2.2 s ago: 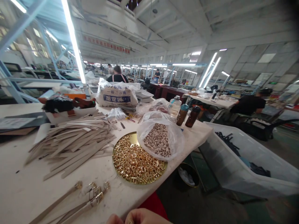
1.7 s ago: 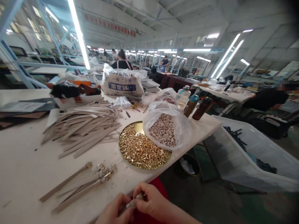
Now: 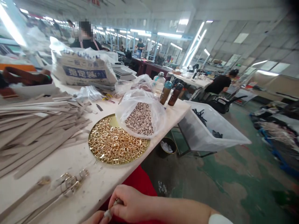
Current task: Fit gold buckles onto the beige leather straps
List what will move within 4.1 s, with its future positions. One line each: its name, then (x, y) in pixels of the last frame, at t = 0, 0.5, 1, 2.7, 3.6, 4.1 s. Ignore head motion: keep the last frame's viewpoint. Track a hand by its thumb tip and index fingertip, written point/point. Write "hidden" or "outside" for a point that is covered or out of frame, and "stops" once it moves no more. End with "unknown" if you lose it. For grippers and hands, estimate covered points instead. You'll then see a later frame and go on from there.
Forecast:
beige leather strap with gold buckle: (108, 214) (116, 200) (105, 216) hidden hidden hidden
beige leather strap: hidden hidden hidden hidden (65, 199) outside
right hand: (113, 214)/(109, 213) (111, 214)/(108, 205) (108, 222)/(108, 219) (58, 214)/(54, 202) (85, 176)/(85, 174) (132, 131)/(134, 131)

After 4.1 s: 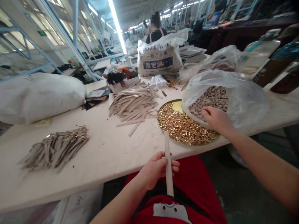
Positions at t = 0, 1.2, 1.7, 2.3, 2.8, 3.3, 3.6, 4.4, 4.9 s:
beige leather strap: (168, 165) (141, 153) (165, 154) (165, 151) (154, 157) (161, 146) (163, 152) (160, 150) (160, 153)
gold buckle: hidden hidden hidden hidden hidden (164, 139) (163, 145) (163, 147) (164, 150)
small beige keeper loop: hidden (187, 129) (175, 147) (169, 149) hidden hidden hidden hidden hidden
left hand: (170, 160)/(171, 159) (152, 148)/(152, 148) (164, 156)/(163, 164) (164, 151)/(166, 151) (160, 141)/(161, 146) (162, 147)/(164, 153) (163, 154)/(162, 162) (159, 152)/(161, 159) (163, 154)/(164, 156)
right hand: (199, 113)/(200, 114) (188, 127)/(190, 128) (175, 147)/(174, 144) (166, 148)/(166, 147) (173, 123)/(173, 124) (167, 141)/(162, 137) (166, 146)/(161, 143) (166, 146)/(162, 146) (166, 145)/(167, 147)

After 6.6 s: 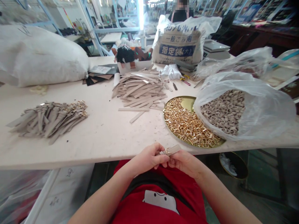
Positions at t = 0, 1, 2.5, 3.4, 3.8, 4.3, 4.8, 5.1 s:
beige leather strap: (164, 153) (167, 152) (167, 148) (168, 139) (175, 137) (168, 147) (166, 143) (164, 142)
gold buckle: (167, 151) (166, 152) (163, 149) hidden hidden hidden hidden (166, 143)
small beige keeper loop: hidden hidden hidden (214, 116) (192, 129) (173, 144) (169, 142) hidden
left hand: (170, 158)/(166, 157) (165, 149)/(166, 157) (167, 151)/(163, 154) (171, 139)/(167, 145) (175, 139)/(173, 145) (170, 148)/(168, 154) (168, 145)/(169, 149) (163, 144)/(165, 139)
right hand: (168, 156)/(166, 158) (168, 151)/(168, 154) (168, 149)/(168, 151) (214, 116)/(213, 117) (196, 126)/(191, 126) (175, 143)/(170, 140) (170, 142)/(166, 140) (174, 139)/(169, 142)

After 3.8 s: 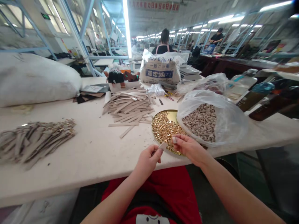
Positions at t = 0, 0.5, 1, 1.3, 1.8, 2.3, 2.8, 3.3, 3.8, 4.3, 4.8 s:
beige leather strap: (160, 149) (156, 159) (154, 156) (152, 155) (153, 164) (153, 169) (153, 170) (152, 165) (137, 148) (131, 149) (131, 149)
beige leather strap: (124, 124) (124, 124) (124, 124) (124, 124) (124, 124) (124, 124) (124, 124) (124, 124) (124, 124) (127, 122) (151, 175)
gold buckle: hidden hidden hidden (154, 156) (157, 164) (158, 166) (163, 163) (162, 161) (145, 147) stops
small beige keeper loop: (175, 140) (159, 155) (156, 154) hidden hidden hidden (155, 169) (155, 163) hidden hidden hidden
left hand: (161, 151)/(160, 157) (157, 160)/(156, 167) (155, 158)/(157, 162) (152, 157)/(153, 152) (154, 164)/(152, 162) (156, 173)/(154, 173) (156, 171)/(155, 170) (156, 163)/(155, 165) (136, 139)/(135, 140) (128, 126)/(129, 126) (161, 160)/(159, 159)
right hand: (177, 137)/(174, 137) (160, 155)/(157, 152) (157, 154)/(153, 153) (160, 150)/(156, 154) (157, 163)/(153, 165) (158, 165)/(160, 169) (157, 163)/(158, 165) (157, 159)/(152, 158) (149, 148)/(149, 143) (161, 141)/(158, 138) (194, 129)/(195, 131)

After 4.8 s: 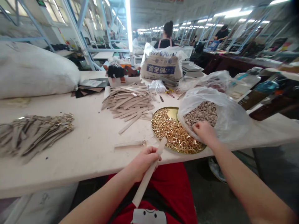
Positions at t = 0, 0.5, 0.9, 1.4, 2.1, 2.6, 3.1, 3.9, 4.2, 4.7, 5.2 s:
beige leather strap: (149, 172) (147, 171) (137, 172) (137, 168) (143, 168) (146, 159) (151, 169) (147, 163) (150, 152) (152, 156) (153, 162)
small beige keeper loop: hidden (165, 139) (159, 150) (158, 152) (157, 157) hidden hidden hidden hidden hidden hidden
left hand: (160, 158)/(158, 156) (155, 156)/(155, 158) (149, 159)/(148, 163) (149, 158)/(151, 162) (154, 161)/(157, 153) (154, 150)/(155, 153) (163, 151)/(161, 156) (157, 156)/(156, 158) (156, 154)/(155, 156) (152, 155)/(153, 162) (152, 162)/(153, 167)
right hand: (193, 128)/(194, 129) (167, 138)/(166, 139) (159, 148)/(158, 147) (159, 150)/(158, 150) (157, 155)/(156, 155) (176, 141)/(176, 143) (164, 154)/(162, 156) (164, 158)/(160, 147) (159, 158)/(156, 147) (163, 148)/(163, 146) (162, 154)/(161, 151)

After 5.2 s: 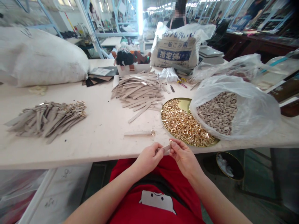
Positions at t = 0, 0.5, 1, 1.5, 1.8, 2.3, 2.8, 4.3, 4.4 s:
beige leather strap: (164, 150) (162, 148) (160, 150) (161, 153) (161, 154) (161, 153) (164, 147) (172, 143) (169, 146)
gold buckle: (171, 144) (168, 143) (166, 146) (167, 145) (166, 148) (164, 147) (165, 145) hidden hidden
small beige keeper loop: hidden hidden hidden hidden hidden hidden hidden (181, 138) (175, 143)
left hand: (162, 150)/(163, 155) (159, 148)/(160, 150) (165, 148)/(163, 152) (169, 148)/(165, 151) (169, 150)/(164, 153) (165, 149)/(163, 153) (169, 148)/(164, 151) (174, 144)/(172, 150) (172, 147)/(170, 153)
right hand: (173, 143)/(172, 140) (169, 143)/(168, 141) (169, 143)/(168, 147) (169, 146)/(167, 147) (169, 148)/(167, 152) (167, 148)/(167, 151) (168, 146)/(172, 149) (181, 139)/(181, 141) (176, 143)/(178, 142)

